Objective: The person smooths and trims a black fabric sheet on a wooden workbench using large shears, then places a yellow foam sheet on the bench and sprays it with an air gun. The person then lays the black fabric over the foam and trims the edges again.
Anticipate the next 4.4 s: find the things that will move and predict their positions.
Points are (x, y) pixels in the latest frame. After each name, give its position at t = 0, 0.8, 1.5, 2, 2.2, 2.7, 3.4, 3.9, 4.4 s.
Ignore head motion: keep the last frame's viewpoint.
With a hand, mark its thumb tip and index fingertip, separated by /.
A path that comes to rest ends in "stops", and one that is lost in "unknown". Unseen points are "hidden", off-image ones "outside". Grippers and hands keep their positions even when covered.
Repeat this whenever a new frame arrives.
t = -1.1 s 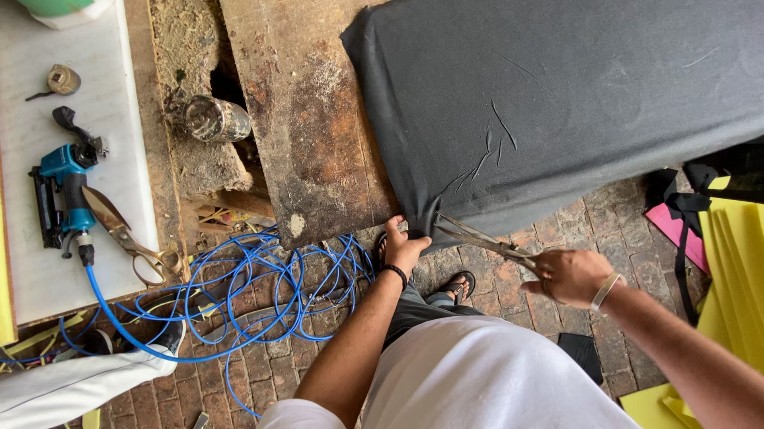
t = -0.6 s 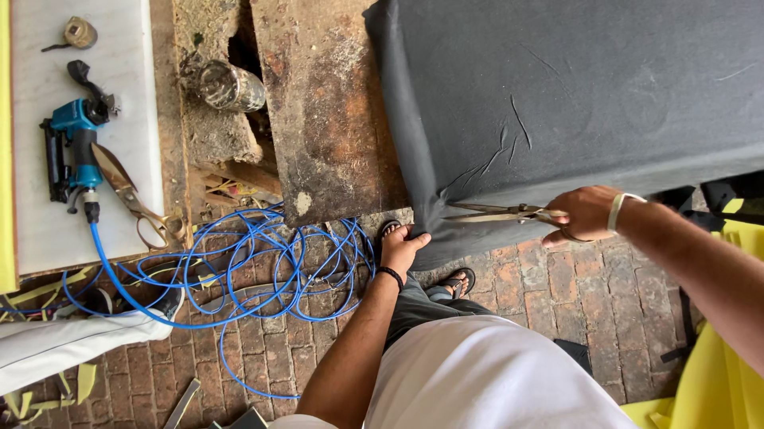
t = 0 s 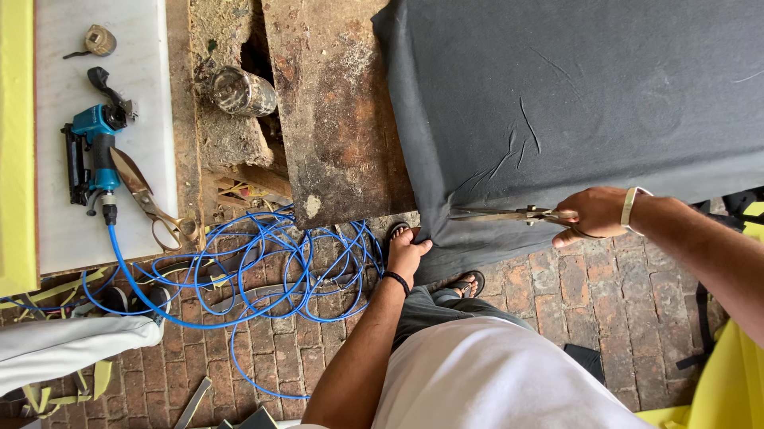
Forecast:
large metal shears: (529, 214) (479, 252) (441, 222) (435, 126) (429, 56) (432, 22) (579, 192) (745, 291) outside
black fabric strip: hidden hidden hidden (410, 120) (406, 94) (383, 55) (503, 117) (721, 272) outside
left hand: (431, 242)/(429, 229) (416, 223)/(422, 215) (422, 201)/(411, 211) (406, 201)/(397, 196) (397, 188)/(389, 183) (358, 148)/(350, 150) (581, 157)/(583, 156) outside outside
right hand: (551, 246)/(556, 223) (486, 284)/(496, 283) (430, 246)/(436, 265) (425, 138)/(431, 165) (419, 65)/(428, 94) (420, 40)/(430, 65) (546, 209)/(537, 226) (707, 296)/(688, 305) outside

